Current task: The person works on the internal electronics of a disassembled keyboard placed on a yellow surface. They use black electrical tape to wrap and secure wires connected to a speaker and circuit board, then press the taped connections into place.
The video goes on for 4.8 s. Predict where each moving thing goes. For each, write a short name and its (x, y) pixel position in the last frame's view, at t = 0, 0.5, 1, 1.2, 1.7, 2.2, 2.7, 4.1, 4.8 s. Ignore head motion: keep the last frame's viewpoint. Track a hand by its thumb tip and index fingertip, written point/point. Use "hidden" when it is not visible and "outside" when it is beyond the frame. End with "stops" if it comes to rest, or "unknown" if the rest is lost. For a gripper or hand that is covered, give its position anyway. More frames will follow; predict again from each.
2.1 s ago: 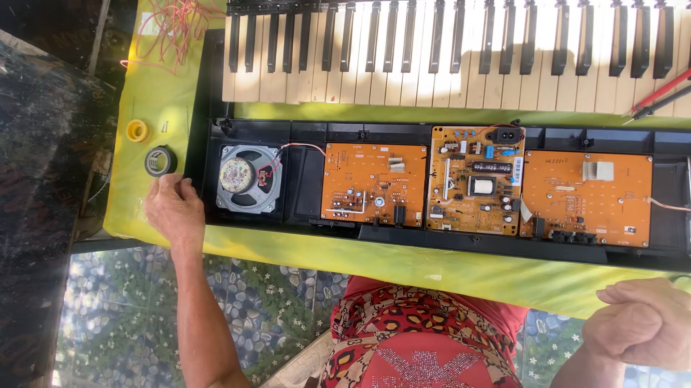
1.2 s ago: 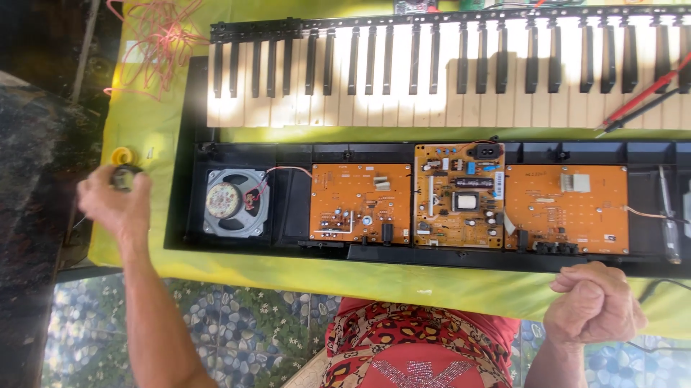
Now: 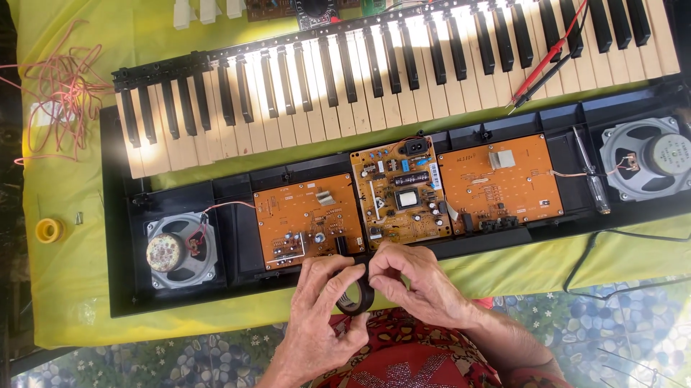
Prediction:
roll of black electrical tape: (354, 294) (349, 288) (353, 301) (346, 305) (334, 310) (323, 320) (335, 318) (287, 326) (292, 326)
left hand: (361, 314)/(364, 269) (361, 306)/(351, 262) (364, 321)/(358, 279) (369, 307)/(360, 282) (353, 309)/(351, 285) (342, 329)/(342, 294) (358, 330)/(351, 294) (315, 329)/(303, 306) (319, 333)/(314, 297)
right hand: (371, 286)/(378, 280) (370, 297)/(364, 273) (366, 290)/(369, 292) (361, 299)/(366, 298) (355, 285)/(360, 288) (355, 276)/(358, 278) (367, 287)/(368, 283) (332, 290)/(319, 272) (329, 289)/(325, 290)

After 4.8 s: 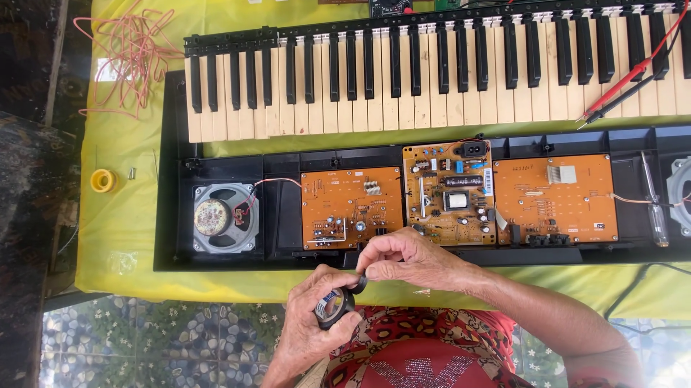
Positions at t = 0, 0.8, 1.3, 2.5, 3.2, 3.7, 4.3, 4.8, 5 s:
roll of black electrical tape: (335, 306) (316, 303) (236, 302) (194, 306) (212, 303) (237, 297) (237, 301) (176, 298) (185, 304)
left hand: (360, 317)/(358, 282) (334, 323)/(328, 277) (263, 293)/(220, 280) (167, 307)/(195, 296) (179, 304)/(212, 296) (205, 300)/(240, 292) (238, 304)/(237, 290) (171, 300)/(182, 294) (151, 305)/(185, 294)
right hand: (371, 276)/(365, 277) (333, 260)/(340, 266) (234, 255)/(234, 265) (192, 274)/(199, 279) (199, 278)/(201, 281) (219, 276)/(229, 277) (237, 280)/(242, 275) (151, 285)/(169, 279) (167, 280)/(177, 279)

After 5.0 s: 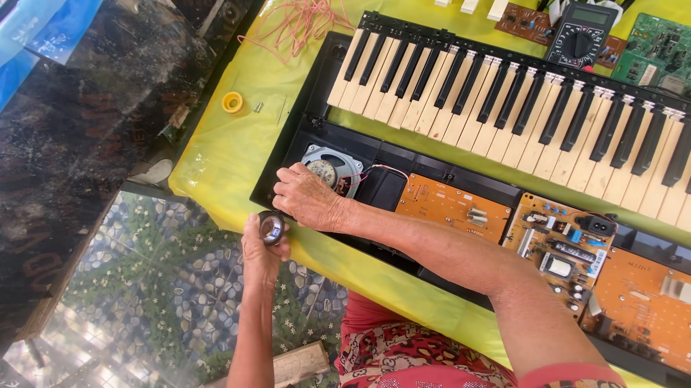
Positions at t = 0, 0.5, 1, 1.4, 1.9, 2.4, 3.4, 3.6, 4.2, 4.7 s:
roll of black electrical tape: (271, 228) (299, 242) (320, 248) (338, 263) (298, 233) (295, 239) (321, 264) (326, 258) (290, 232) (312, 248)
left hand: (248, 215)/(274, 221) (274, 227)/(303, 236) (295, 235)/(326, 242) (313, 253)/(340, 248) (296, 233)/(301, 226) (275, 229)/(301, 234) (345, 263)/(319, 239) (348, 258)/(322, 235) (305, 230)/(284, 215) (333, 246)/(308, 230)
right hand: (277, 201)/(287, 204) (300, 220)/(315, 222) (339, 229)/(339, 227) (351, 234)/(361, 238) (297, 210)/(311, 212) (297, 213)/(311, 217) (331, 219)/(334, 226) (320, 218)/(324, 219) (283, 190)/(297, 196) (300, 209)/(318, 213)

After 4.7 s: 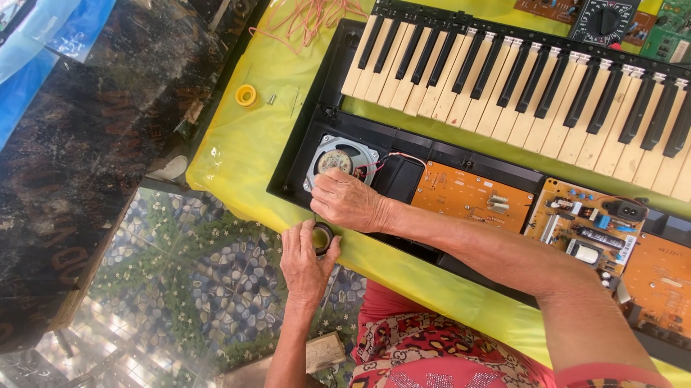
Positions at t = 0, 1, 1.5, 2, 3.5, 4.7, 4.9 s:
roll of black electrical tape: (318, 237) (308, 310) (246, 157) (263, 132) (281, 124) stops
short strip of black tape: hidden (480, 107) (517, 156) (525, 193) (514, 244) (539, 249) (543, 254)
left hand: (339, 235)/(314, 220) (307, 326)/(313, 299) (235, 150)/(236, 145) (276, 136)/(256, 113) (504, 257)/(499, 248) (532, 282)/(542, 251) (546, 278)/(539, 254)
right hand: (305, 198)/(323, 202) (496, 78)/(486, 103) (527, 158)/(518, 151) (533, 190)/(525, 182) (530, 247)/(517, 228) (542, 268)/(553, 267) (551, 264)/(558, 261)

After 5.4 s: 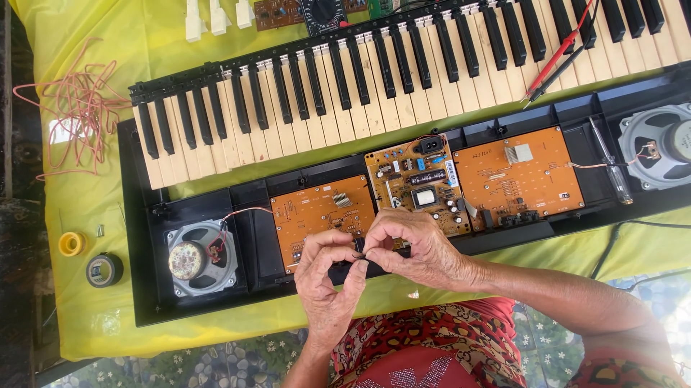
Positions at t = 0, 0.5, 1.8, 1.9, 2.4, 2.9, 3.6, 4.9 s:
short strip of black tape: (361, 255) (369, 252) (376, 257) (377, 258) (383, 262) (382, 260) (375, 262) (372, 267)
left hand: (368, 265)/(358, 261) (381, 265)/(373, 255) (382, 270)/(375, 265) (382, 271)/(375, 266) (387, 278)/(379, 274) (388, 276)/(380, 272) (381, 278)/(373, 273) (376, 275)/(369, 269)
right hand: (373, 257)/(375, 252) (377, 251)/(379, 247) (387, 257)/(386, 259) (387, 259)/(386, 260) (395, 263)/(392, 265) (389, 261)/(392, 261) (383, 262)/(383, 258) (379, 267)/(383, 263)

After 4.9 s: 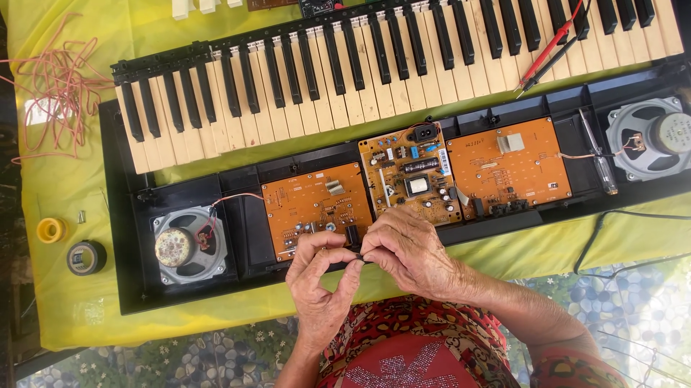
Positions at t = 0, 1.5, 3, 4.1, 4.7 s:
short strip of black tape: (360, 257) (343, 258) (357, 264) (351, 257) (352, 260)
left hand: (364, 265)/(356, 259) (349, 270)/(341, 266) (364, 275)/(357, 276) (362, 270)/(352, 270) (352, 266)/(347, 262)
right hand: (366, 257)/(370, 252) (358, 263)/(360, 258) (368, 243)/(367, 246) (360, 264)/(365, 261) (358, 263)/(363, 261)

